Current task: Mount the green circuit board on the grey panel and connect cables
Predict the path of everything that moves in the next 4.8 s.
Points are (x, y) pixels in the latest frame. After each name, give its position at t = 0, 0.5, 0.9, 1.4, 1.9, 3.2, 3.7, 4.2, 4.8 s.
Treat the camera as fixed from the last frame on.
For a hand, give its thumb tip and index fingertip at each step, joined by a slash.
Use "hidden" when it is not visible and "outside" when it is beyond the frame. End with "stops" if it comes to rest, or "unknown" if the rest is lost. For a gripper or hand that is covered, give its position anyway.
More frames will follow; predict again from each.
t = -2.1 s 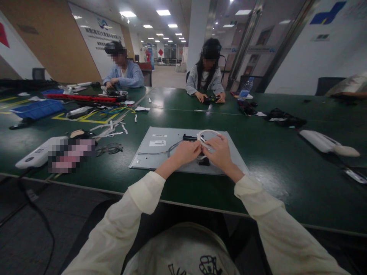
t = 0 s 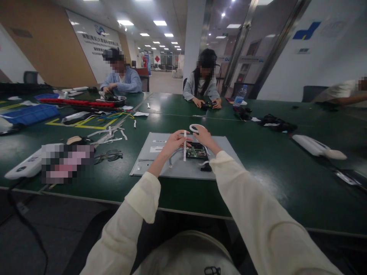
white tape strip: (185, 145) (193, 146) (190, 142) (189, 148) (189, 148) (191, 145) stops
left hand: (189, 137)/(190, 134) (196, 140)/(195, 133) (190, 134)/(190, 130) (188, 131)/(196, 138) (190, 134)/(193, 136) (191, 134)/(192, 136) (192, 135)/(193, 131) (189, 133)/(191, 134) (188, 132)/(190, 130)
right hand: (194, 133)/(193, 126) (199, 140)/(188, 149) (190, 148)/(187, 153) (189, 152)/(184, 156) (189, 151)/(185, 151) (192, 151)/(187, 151) stops

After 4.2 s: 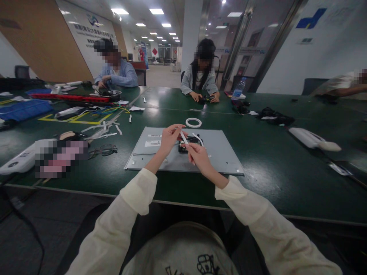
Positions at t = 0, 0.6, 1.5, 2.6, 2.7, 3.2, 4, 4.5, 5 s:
white tape strip: (185, 139) (184, 139) (187, 135) (187, 142) (188, 142) (190, 140) (190, 140) (194, 139) (194, 138)
left hand: (183, 126)/(185, 127) (181, 126)/(184, 124) (181, 124)/(188, 125) (189, 132)/(192, 134) (189, 133)/(193, 132) (188, 130)/(193, 131) (193, 139)/(196, 141) (196, 143)/(201, 136) (194, 139)/(197, 138)
right hand: (186, 145)/(181, 147) (186, 144)/(181, 146) (187, 143)/(181, 144) (184, 145)/(179, 147) (185, 144)/(180, 147) (187, 144)/(182, 146) (184, 149)/(183, 143) (192, 140)/(185, 146) (191, 140)/(185, 147)

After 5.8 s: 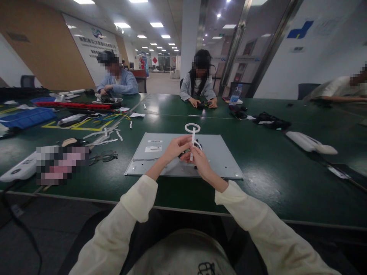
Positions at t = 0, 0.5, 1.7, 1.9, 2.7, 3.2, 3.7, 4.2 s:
white tape strip: (193, 142) (190, 146) (189, 146) (190, 146) (187, 143) (186, 142) stops
left hand: (192, 144)/(194, 137) (191, 144)/(190, 142) (191, 144)/(192, 144) (191, 144)/(193, 143) (190, 140)/(189, 141) (189, 139)/(187, 140) stops
right hand: (189, 146)/(185, 149) (189, 146)/(183, 153) (186, 146)/(182, 154) (186, 147)/(183, 155) (184, 149)/(181, 157) (183, 149)/(181, 157) stops

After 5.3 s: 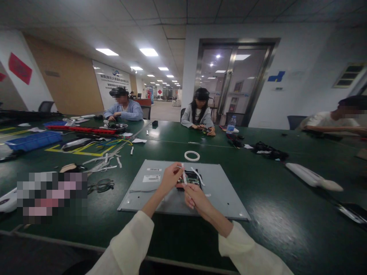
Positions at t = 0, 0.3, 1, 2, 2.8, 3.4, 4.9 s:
white tape strip: (184, 176) (185, 178) (185, 176) (184, 181) (179, 176) (182, 185) (183, 183)
left hand: (185, 169)/(184, 170) (185, 169)/(184, 170) (187, 171)/(186, 168) (185, 167)/(187, 171) (177, 161)/(180, 164) (185, 168)/(187, 171) (174, 160)/(177, 159)
right hand: (183, 184)/(178, 190) (183, 183)/(178, 192) (184, 184)/(181, 185) (182, 187)/(175, 191) (177, 195)/(171, 191) (178, 212)/(168, 194) (182, 189)/(171, 198)

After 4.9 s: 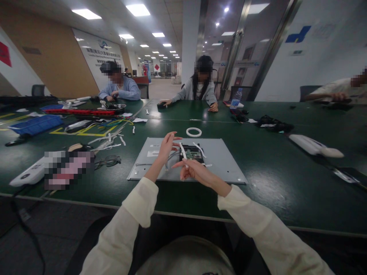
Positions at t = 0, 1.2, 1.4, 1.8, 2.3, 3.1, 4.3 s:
white tape strip: (184, 154) (184, 150) (184, 150) (183, 146) (181, 147) (175, 151) (171, 145)
left hand: (175, 135)/(177, 133) (185, 141)/(187, 145) (186, 142)/(188, 145) (183, 140)/(186, 142) (179, 139)/(182, 142) (177, 149)/(178, 146) (170, 142)/(171, 140)
right hand: (183, 159)/(173, 168) (185, 155)/(176, 161) (182, 159)/(177, 167) (183, 157)/(181, 166) (183, 158)/(177, 164) (177, 169)/(173, 175) (177, 172)/(173, 177)

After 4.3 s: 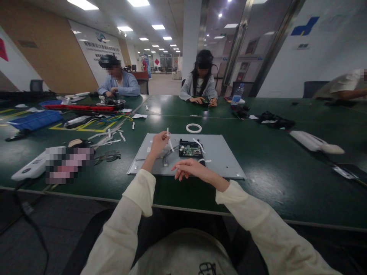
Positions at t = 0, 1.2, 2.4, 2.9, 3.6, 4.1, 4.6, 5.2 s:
left hand: (170, 138)/(171, 136) (174, 142)/(174, 138) (175, 146)/(176, 141) (175, 144)/(176, 140) (174, 141)/(175, 137) (175, 149)/(177, 143) (175, 146)/(177, 143) (176, 138)/(177, 134)
right hand: (176, 167)/(172, 172) (176, 168)/(172, 173) (174, 172)/(173, 160) (175, 169)/(173, 158) (175, 169)/(173, 159) (175, 168)/(174, 160) (179, 161)/(176, 154) (182, 154)/(179, 146)

